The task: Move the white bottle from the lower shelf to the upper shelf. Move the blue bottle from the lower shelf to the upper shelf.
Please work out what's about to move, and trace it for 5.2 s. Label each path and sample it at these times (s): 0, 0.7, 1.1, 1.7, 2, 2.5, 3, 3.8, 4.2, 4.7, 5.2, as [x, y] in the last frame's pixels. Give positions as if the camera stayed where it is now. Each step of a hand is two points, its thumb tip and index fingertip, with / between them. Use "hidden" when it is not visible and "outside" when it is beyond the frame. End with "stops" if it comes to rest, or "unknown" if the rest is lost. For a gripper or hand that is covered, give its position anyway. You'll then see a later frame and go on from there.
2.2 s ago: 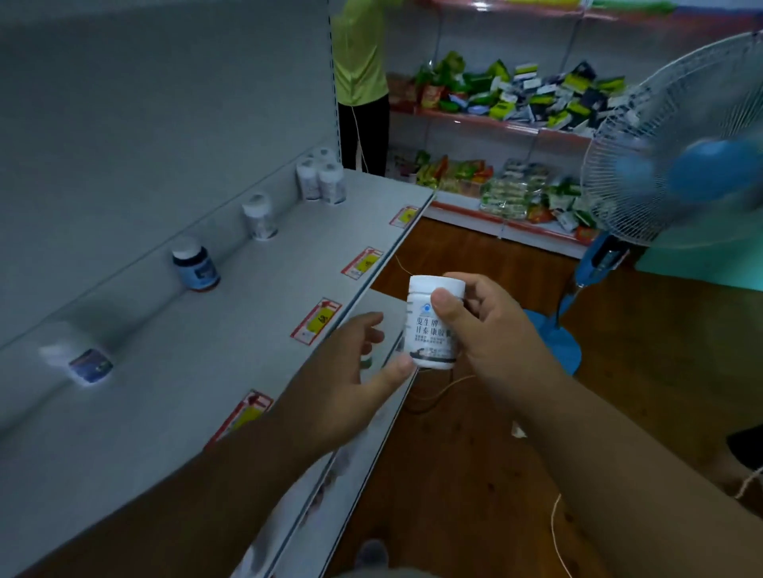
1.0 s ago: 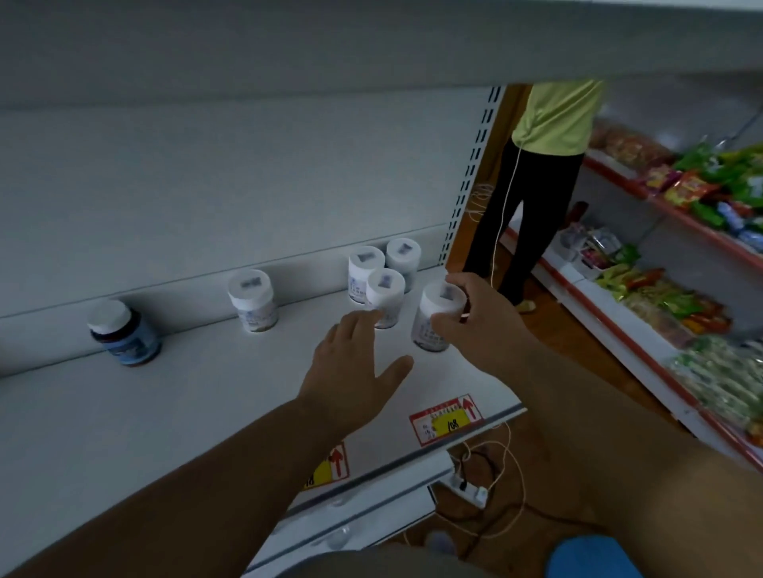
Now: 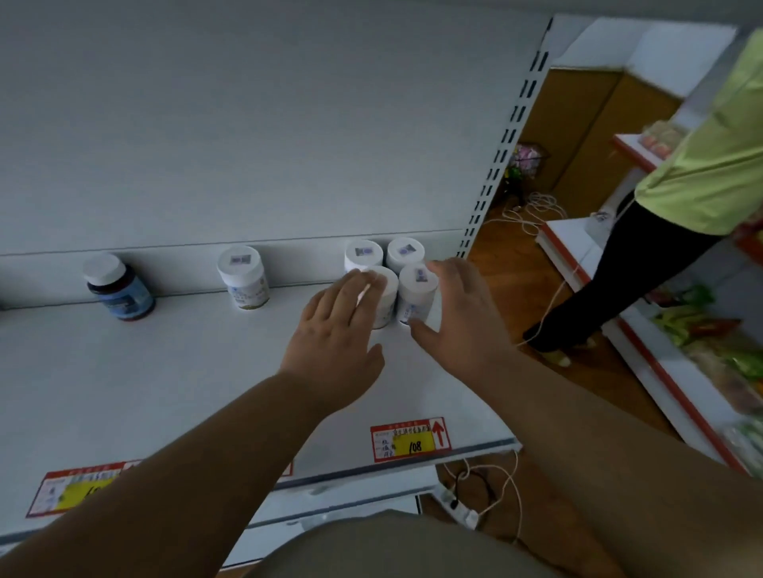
left hand: [378, 344]/[376, 277] [110, 573]/[93, 488] outside unknown
right hand: [410, 324]/[428, 268] [170, 499]/[183, 421] outside unknown

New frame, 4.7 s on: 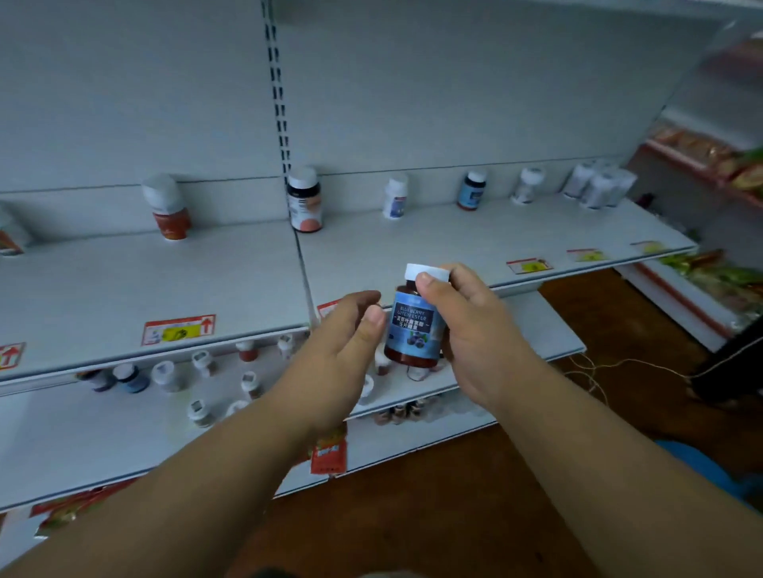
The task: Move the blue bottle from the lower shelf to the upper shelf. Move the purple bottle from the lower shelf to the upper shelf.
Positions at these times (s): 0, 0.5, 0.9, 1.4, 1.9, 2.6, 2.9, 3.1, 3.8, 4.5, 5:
blue-label bottle with white cap: [417, 316] [476, 215] [528, 196] [513, 180] [506, 177] [524, 159] hidden hidden hidden hidden hidden
purple bottle with copper cap: [95, 379] [95, 379] [95, 379] [95, 379] [95, 379] [95, 379] [95, 379] [95, 379] [95, 379] [88, 368] [58, 423]
left hand: [377, 302]/[388, 290] [447, 216]/[442, 225] [503, 203]/[491, 205] [502, 201]/[492, 164] [496, 202]/[488, 165] [423, 267]/[412, 237] [332, 364]/[308, 338] [243, 439]/[206, 399] outside [34, 447]/[20, 443] outside
right hand: [420, 275]/[418, 283] [481, 200]/[471, 198] [527, 183]/[523, 186] [501, 187]/[500, 178] [501, 184]/[498, 171] [443, 214]/[442, 190] [334, 294]/[322, 267] [235, 393]/[204, 343] outside [69, 392]/[87, 378] [25, 433]/[48, 417]

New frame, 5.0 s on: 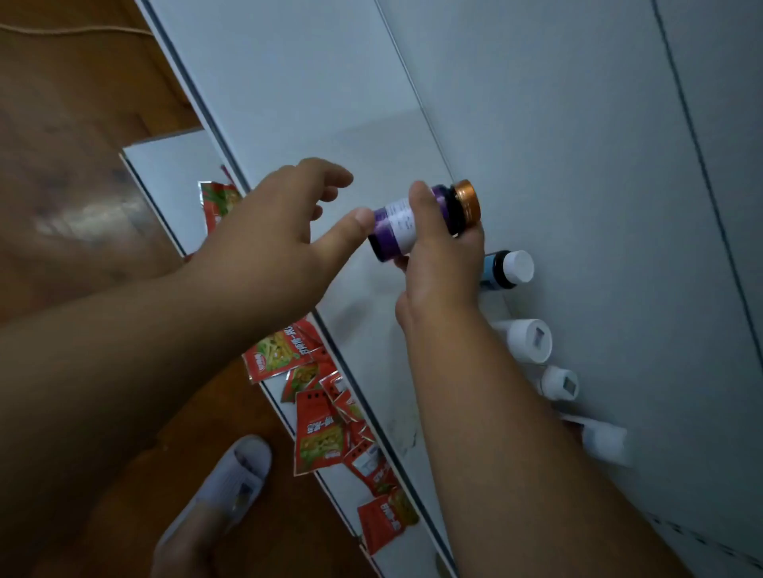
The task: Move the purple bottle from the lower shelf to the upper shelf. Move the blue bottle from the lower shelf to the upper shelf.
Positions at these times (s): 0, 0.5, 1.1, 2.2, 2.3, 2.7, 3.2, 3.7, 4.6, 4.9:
blue-label bottle with white cap: [505, 269] [505, 269] [505, 269] [505, 269] [505, 269] [505, 269] [505, 269] [505, 269] [498, 271] [441, 516]

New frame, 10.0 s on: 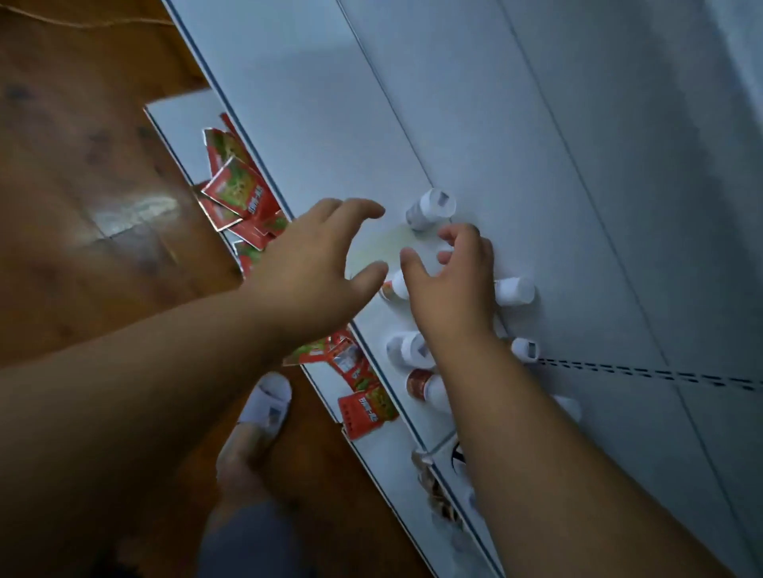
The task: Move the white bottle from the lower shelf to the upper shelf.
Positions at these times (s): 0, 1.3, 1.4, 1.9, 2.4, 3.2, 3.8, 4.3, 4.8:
white bottle with grey label: [429, 210] [340, 396] hidden hidden hidden hidden outside outside outside

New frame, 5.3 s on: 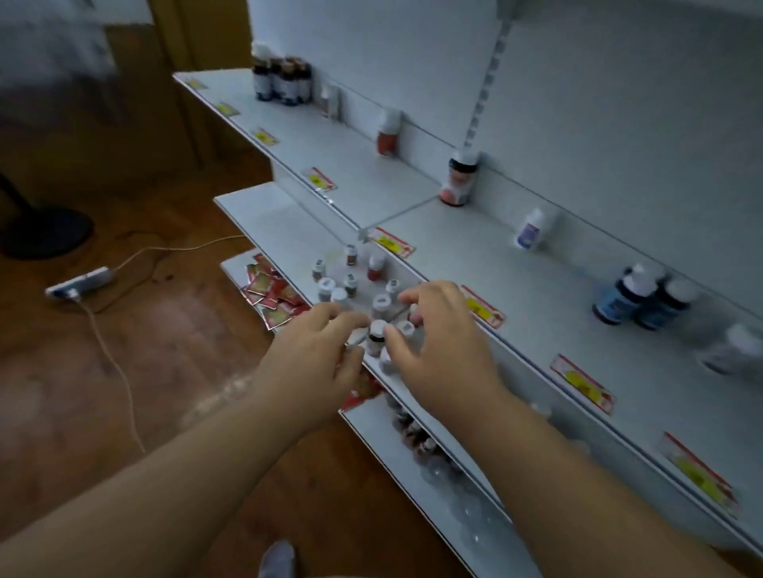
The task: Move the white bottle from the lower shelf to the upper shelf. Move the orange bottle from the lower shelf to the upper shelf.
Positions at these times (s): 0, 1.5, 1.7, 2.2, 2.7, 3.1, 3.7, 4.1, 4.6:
small white bottle with orange label: [318, 271] [318, 271] [319, 268] [277, 250] [195, 138] [232, 83] [316, 103] [341, 113] [342, 109]
left hand: [360, 345]/[364, 322] [263, 248]/[268, 241] [277, 266]/[281, 257] [247, 231]/[253, 237] [162, 103]/[195, 132] [206, 68]/[237, 96] [288, 98]/[306, 93] [308, 105]/[326, 77] [308, 103]/[329, 76]
right hand: [387, 322]/[397, 296] [286, 251]/[306, 246] [305, 265]/[329, 263] [264, 237]/[276, 242] [189, 100]/[199, 122] [215, 41]/[241, 73] [309, 85]/[321, 87] [329, 103]/[342, 102] [334, 100]/[351, 95]

